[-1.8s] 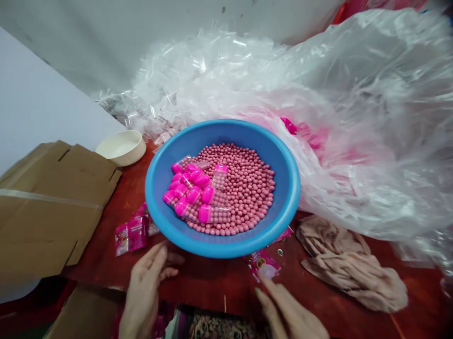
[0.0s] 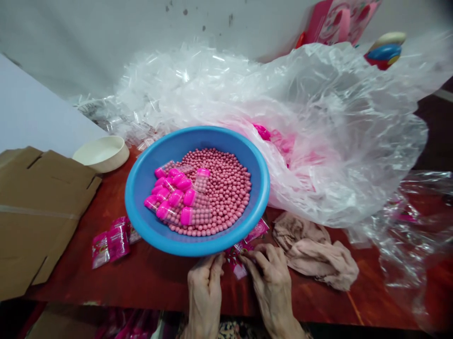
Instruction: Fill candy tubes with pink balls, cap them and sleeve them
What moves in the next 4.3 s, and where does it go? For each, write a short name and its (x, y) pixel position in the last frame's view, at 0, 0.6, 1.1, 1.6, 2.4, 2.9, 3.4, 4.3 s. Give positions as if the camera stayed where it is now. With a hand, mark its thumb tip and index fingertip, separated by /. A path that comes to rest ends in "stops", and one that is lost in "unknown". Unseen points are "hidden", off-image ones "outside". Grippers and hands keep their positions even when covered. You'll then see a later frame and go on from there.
pink printed plastic sleeve: (239, 260) (242, 255) (254, 275) (198, 298) (121, 231) (152, 222) (173, 221) (187, 215)
filled candy tube with pink cap: (196, 217) (196, 217) (196, 217) (196, 217) (187, 201) (192, 234) (199, 240) (208, 240)
left hand: (218, 255)/(228, 258) (239, 252)/(240, 248) (258, 266)/(251, 272) (205, 291)/(196, 293) (99, 221)/(108, 225) (131, 212)/(138, 215) (161, 205)/(160, 211) (185, 216)/(193, 207)
right hand: (246, 252)/(245, 256) (246, 263)/(248, 252) (265, 289)/(255, 286) (235, 310)/(211, 285) (186, 209)/(198, 215) (186, 248)/(190, 253) (202, 254)/(190, 250) (211, 256)/(201, 224)

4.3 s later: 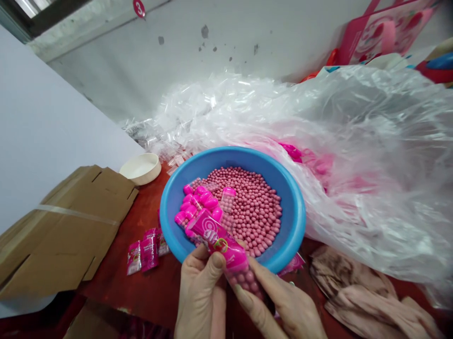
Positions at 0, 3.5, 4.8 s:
pink printed plastic sleeve: (218, 240) hidden (239, 261)
filled candy tube with pink cap: (242, 273) (232, 288) hidden
right hand: (246, 292)/(234, 253) (240, 280)/(230, 259) (285, 290)/(280, 272)

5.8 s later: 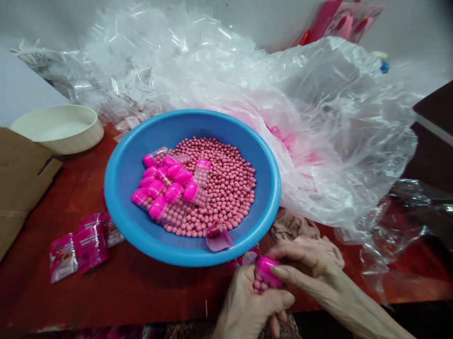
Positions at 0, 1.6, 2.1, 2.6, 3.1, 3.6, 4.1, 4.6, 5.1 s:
filled candy tube with pink cap: (265, 278) hidden hidden (272, 276) (270, 305) (277, 318) (274, 312) (276, 304) (309, 294)
right hand: (268, 265)/(264, 271) (268, 253)/(256, 245) (271, 256)/(258, 251) (273, 233)/(270, 267) (268, 331)/(262, 264) (271, 333)/(266, 269) (266, 337)/(260, 288) (270, 307)/(286, 271) (297, 270)/(312, 265)

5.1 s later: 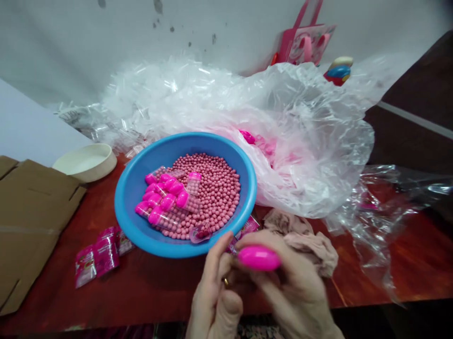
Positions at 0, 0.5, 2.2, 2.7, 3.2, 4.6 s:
pink printed plastic sleeve: (200, 234) (200, 234) (200, 234) (200, 234) (204, 232) (207, 218)
filled candy tube with pink cap: (258, 263) (244, 225) hidden hidden (261, 243) (249, 256)
right hand: (255, 248)/(256, 238) (229, 242)/(238, 211) unknown

